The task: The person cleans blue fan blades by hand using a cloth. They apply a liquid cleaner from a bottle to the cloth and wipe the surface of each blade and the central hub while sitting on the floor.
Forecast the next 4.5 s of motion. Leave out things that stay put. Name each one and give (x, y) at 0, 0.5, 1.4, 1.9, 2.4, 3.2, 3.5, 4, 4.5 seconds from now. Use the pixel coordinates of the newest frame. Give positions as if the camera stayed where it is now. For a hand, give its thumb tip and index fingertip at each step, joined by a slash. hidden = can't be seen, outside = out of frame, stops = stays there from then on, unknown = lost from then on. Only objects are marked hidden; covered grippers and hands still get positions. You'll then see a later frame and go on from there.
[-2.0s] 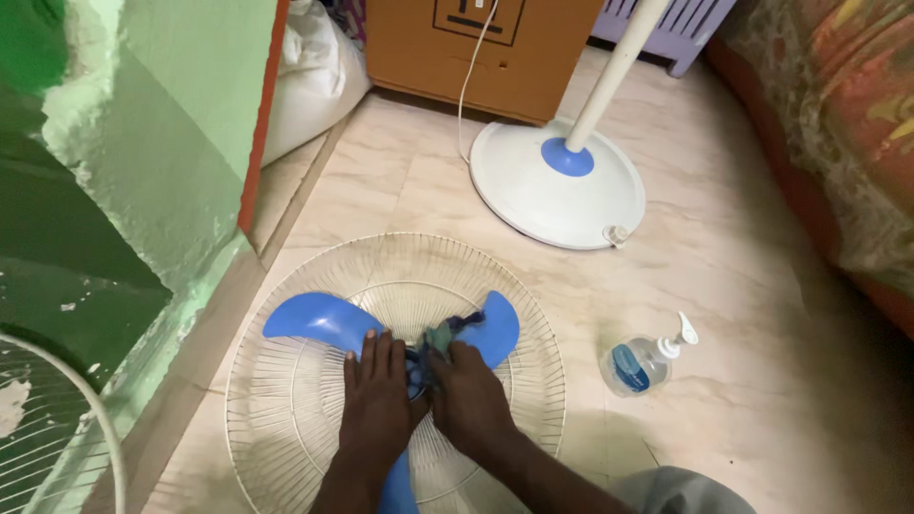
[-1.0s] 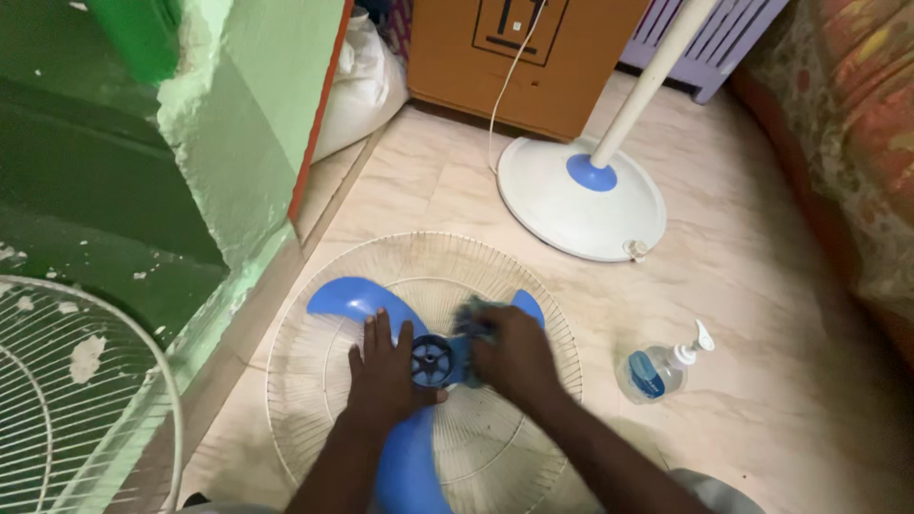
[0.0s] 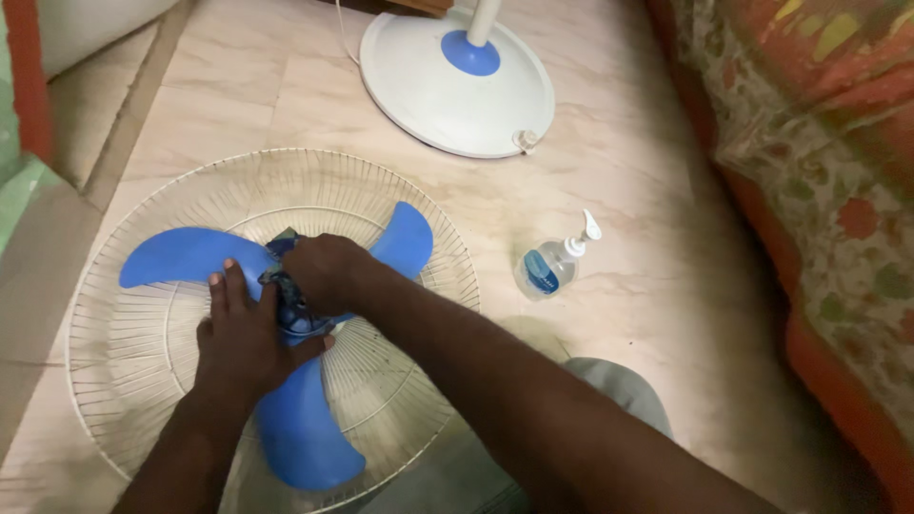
blue-green patterned cloth: (288, 280) (288, 279) (296, 278) (293, 273) (294, 270) (302, 272) (300, 281) (336, 221) (306, 264)
right hand: (301, 293)/(308, 283) (314, 294)/(314, 283) (326, 277)/(327, 265) (321, 286)/(312, 273) (327, 291)/(302, 258) (314, 282)/(329, 266) (297, 286)/(309, 269) (332, 214)/(343, 215) (330, 280)/(335, 257)

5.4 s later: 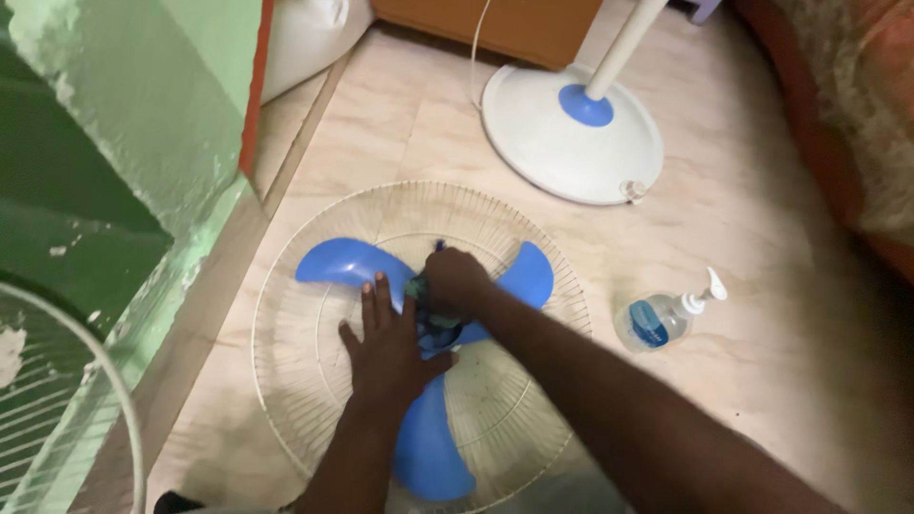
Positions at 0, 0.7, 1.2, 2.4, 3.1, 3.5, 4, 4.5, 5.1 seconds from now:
blue-green patterned cloth: (426, 297) (431, 305) (505, 265) (452, 287) (421, 301) (425, 301) (425, 299) (427, 297) (440, 297)
right hand: (430, 300)/(444, 290) (451, 314)/(434, 279) (493, 278)/(514, 260) (426, 341)/(435, 328) (436, 338)/(434, 311) (420, 325)/(431, 305) (442, 321)/(439, 292) (425, 317)/(442, 301) (463, 306)/(461, 287)

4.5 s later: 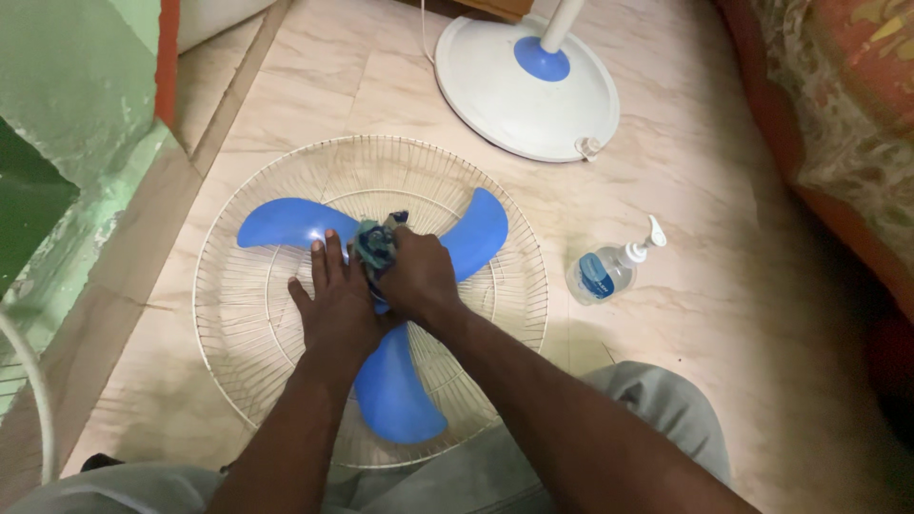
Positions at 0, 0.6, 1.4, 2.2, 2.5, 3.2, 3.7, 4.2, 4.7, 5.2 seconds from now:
blue-green patterned cloth: (376, 246) (388, 245) (377, 244) (394, 219) (382, 228) (390, 266) (388, 264) (412, 244) (392, 260) (413, 260)
blue three-blade fan propeller: (381, 280) (381, 278) (383, 283) (383, 279) (384, 273) (392, 282) (397, 281) stops
right hand: (374, 266)/(392, 250) (413, 253)/(410, 234) (397, 250)/(403, 231) (356, 256)/(366, 256) (374, 281)/(380, 269) (398, 277)/(418, 247) (407, 277)/(410, 268) (425, 249)/(439, 209) (397, 277)/(408, 268) (422, 300)/(419, 276)

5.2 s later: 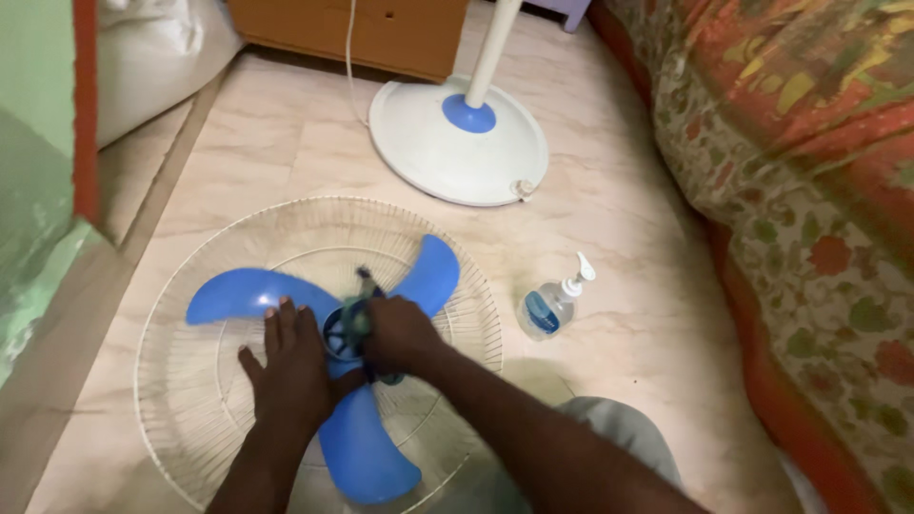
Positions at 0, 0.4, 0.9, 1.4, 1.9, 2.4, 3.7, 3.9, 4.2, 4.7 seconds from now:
blue-green patterned cloth: (360, 317) (428, 292) (392, 270) (352, 317) (373, 287) (350, 322) (319, 308) (320, 312) (326, 314) (361, 280)
left hand: (369, 377)/(297, 308) (375, 375)/(300, 306) (375, 374)/(296, 306) (376, 377)/(303, 309) (370, 377)/(307, 306) (370, 379)/(304, 303) (378, 377)/(332, 320) (375, 382)/(324, 310) (371, 380)/(324, 312) (376, 374)/(306, 301)
right hand: (373, 355)/(367, 332) (435, 296)/(466, 277) (396, 275)/(405, 249) (362, 341)/(352, 319) (341, 331)/(347, 324) (354, 347)/(361, 329) (320, 316)/(339, 311) (327, 321)/(346, 309) (335, 324)/(346, 296) (363, 282)/(365, 276)

